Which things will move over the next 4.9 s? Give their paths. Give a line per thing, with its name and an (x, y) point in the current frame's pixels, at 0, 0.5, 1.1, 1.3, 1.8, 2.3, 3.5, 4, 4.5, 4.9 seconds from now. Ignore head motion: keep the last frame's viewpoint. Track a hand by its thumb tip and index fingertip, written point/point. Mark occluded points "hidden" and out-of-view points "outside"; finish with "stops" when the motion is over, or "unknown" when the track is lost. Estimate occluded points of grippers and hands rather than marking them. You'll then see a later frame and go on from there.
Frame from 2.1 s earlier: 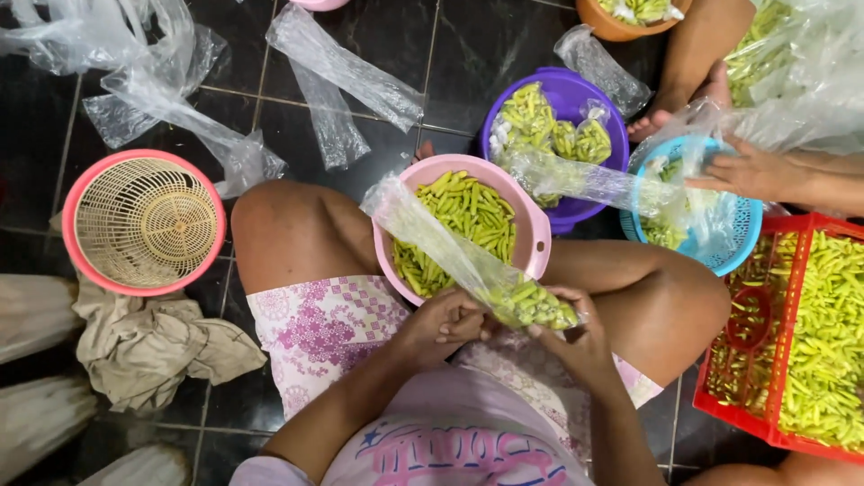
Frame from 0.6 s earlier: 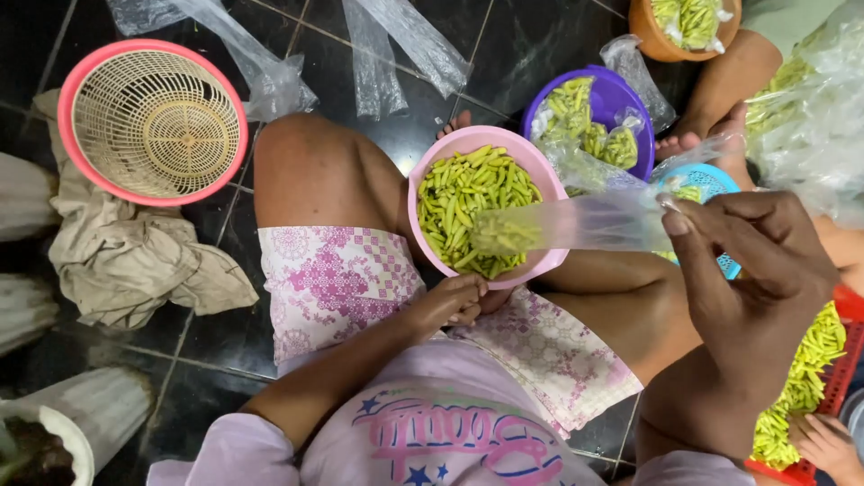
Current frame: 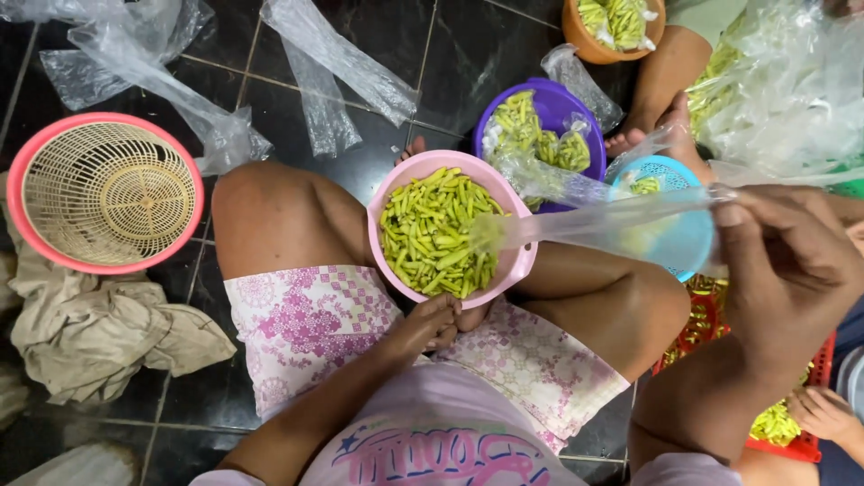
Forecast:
clear plastic bag of green chilies: (594, 223) (715, 175) (678, 228) stops
clear plastic bag of green chilies: (572, 149) (572, 149) (572, 149) (572, 149) (560, 141) (569, 155) (476, 308) (452, 298) (457, 298) (505, 285)
left hand: (455, 310)/(461, 319) (450, 318)/(459, 317) (450, 311)/(457, 311) (452, 309)/(458, 312) (446, 301)/(448, 308) (446, 310)/(447, 314) (466, 322)/(487, 313) (455, 332)/(449, 340) (448, 283)/(436, 304) (449, 279)/(442, 281)
right hand: (732, 213)/(738, 198) (778, 249)/(775, 237) (825, 259)/outside (771, 156)/(805, 135) (573, 114)/(581, 110) (582, 149)/(586, 139) (481, 269)/(485, 262) (496, 252)/(498, 219) (473, 336)/(476, 290) (554, 290)/(553, 281)

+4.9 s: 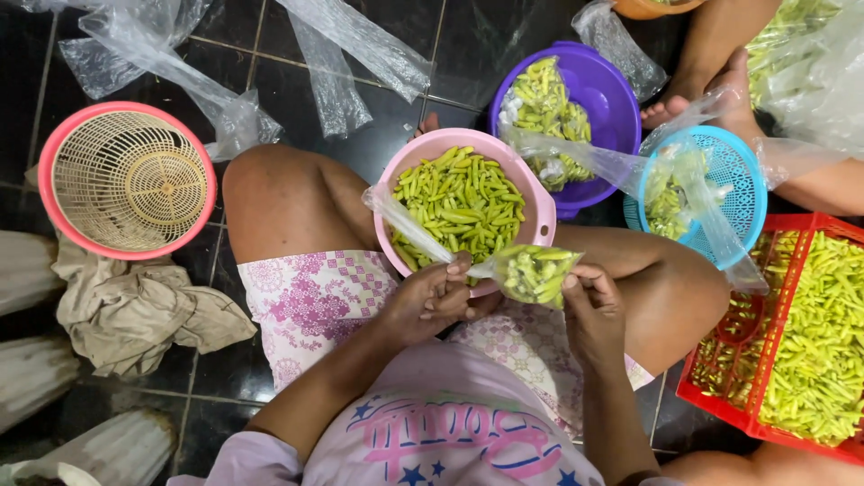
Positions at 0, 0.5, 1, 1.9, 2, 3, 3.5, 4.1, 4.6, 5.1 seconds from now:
clear plastic bag of green chilies: (520, 273) (493, 268) (536, 256) (536, 245) (558, 251) (756, 150) (713, 210) stops
clear plastic bag of green chilies: hidden hidden hidden hidden hidden hidden (544, 174) (533, 158) (585, 261) (467, 310)
left hand: (458, 268)/(450, 270) (470, 288)/(462, 285) (464, 279)/(497, 267) (461, 297)/(493, 262) (463, 284)/(497, 264) (465, 313)/(496, 288) (470, 322)/(508, 310) (459, 326)/(496, 301) (468, 326)/(501, 306) (469, 337)/(474, 351)
right hand: (572, 279)/(571, 269) (533, 271)/(534, 266) (599, 281)/(609, 270) (622, 234)/(645, 233) (691, 227)/(698, 240) outside (824, 239)/(854, 253) (541, 172)/(541, 154) (615, 296)/(608, 267) (487, 336)/(485, 328)

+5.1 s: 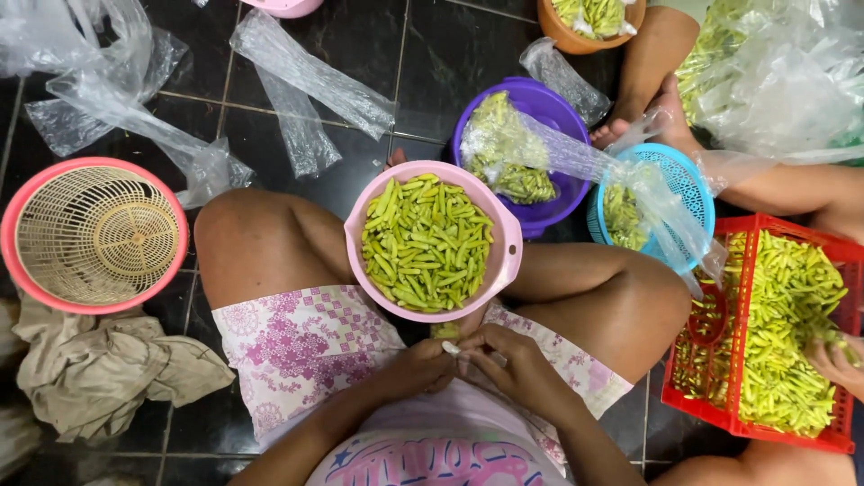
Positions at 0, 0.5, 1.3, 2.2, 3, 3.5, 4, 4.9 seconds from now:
clear plastic bag of green chilies: (447, 335) (444, 347) (464, 350) (491, 289) (465, 234) (563, 219) (690, 175) (673, 215)
left hand: (454, 362)/(460, 375) (440, 376)/(438, 393) (414, 341)/(412, 357) (442, 298)/(444, 286) (430, 311)/(468, 282) (440, 324)/(473, 298) (439, 322)/(474, 302) (435, 326)/(470, 312)
right hand: (468, 359)/(466, 351) (547, 334)/(536, 324) (498, 378)/(491, 333) (551, 294)/(556, 285) (558, 232)/(566, 231) (696, 232)/(694, 235) (836, 192)/(826, 193) (592, 180)/(601, 153)

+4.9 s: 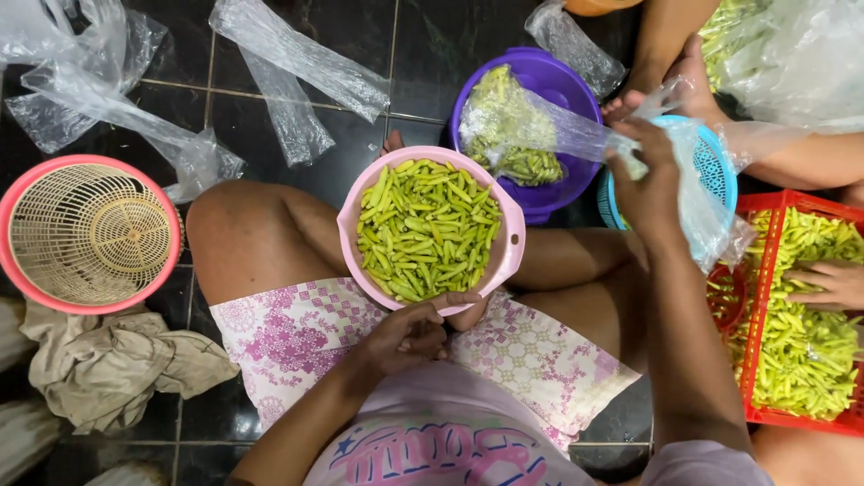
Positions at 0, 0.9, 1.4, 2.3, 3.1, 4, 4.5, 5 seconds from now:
clear plastic bag of green chilies: (702, 223) (681, 209) (689, 221) stops
clear plastic bag of green chilies: (710, 213) (685, 194) (712, 226) stops
clear plastic bag of green chilies: (695, 196) (681, 180) (672, 199) stops
long empty clear plastic bag: (574, 132) (669, 168) (659, 181) stops
small bag of green chilies: hidden hidden hidden (495, 97) (412, 167) (357, 138) (367, 124) (367, 124)
left hand: (440, 316)/(476, 300) (417, 325)/(454, 306) (419, 326)/(454, 307) (410, 338)/(446, 313) (415, 196)/(427, 166) (390, 196)/(365, 134) (401, 195)/(384, 145) (432, 189)/(414, 131)
right hand: (607, 158)/(618, 128) (667, 231)/(736, 172) (645, 181)/(677, 138) (484, 118)/(488, 114) (431, 174)/(438, 118) (443, 93)/(439, 86) (466, 155)/(475, 145) (495, 135)/(485, 108)

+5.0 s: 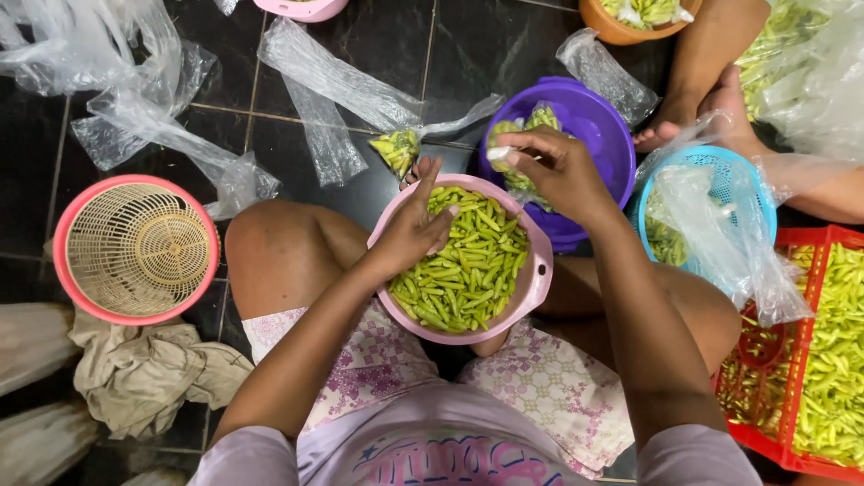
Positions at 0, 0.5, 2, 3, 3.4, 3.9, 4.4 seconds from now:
small bag of green chilies: (508, 146) (424, 196) (381, 190) stops
small bag of green chilies: hidden hidden (521, 179) (554, 171) (492, 273) (436, 265) (323, 157)
left hand: (451, 209)/(436, 155) (414, 191)/(415, 160) (366, 206)/(359, 165) (414, 223)/(413, 168) (483, 271)/(480, 235) (451, 272)/(452, 244) (372, 176)/(372, 157)
right hand: (512, 159)/(503, 134) (421, 174)/(412, 169) (513, 95)/(505, 92) (571, 173)/(570, 150) (504, 246)/(493, 214) (546, 253)/(542, 245) (514, 96)/(508, 82)

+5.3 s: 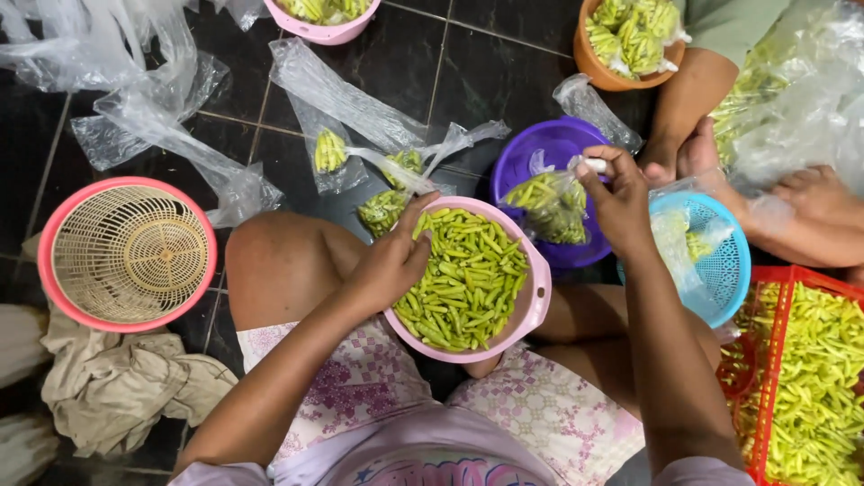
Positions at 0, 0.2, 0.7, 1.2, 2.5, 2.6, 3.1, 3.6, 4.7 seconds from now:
small bag of green chilies: (540, 193) (513, 240) (495, 305) (357, 188) (344, 178) stops
small bag of green chilies: hidden hidden (566, 207) hidden (537, 138) (493, 179) (451, 245) (453, 267) (359, 187)
left hand: (422, 240)/(434, 195) (478, 259)/(489, 206) (502, 321)/(532, 295) (391, 248)/(391, 215) (451, 249)/(449, 189) (474, 259)/(473, 199) (467, 288)/(477, 300) (460, 292)/(465, 307) (372, 279)/(373, 222)
right hand: (577, 171)/(587, 154) (569, 227)/(574, 185) (563, 270)/(562, 263) (539, 187)/(540, 176) (568, 173)/(568, 162) (544, 208)/(543, 196) (497, 247)/(491, 242) (517, 217)/(511, 213) (589, 176)/(585, 167)

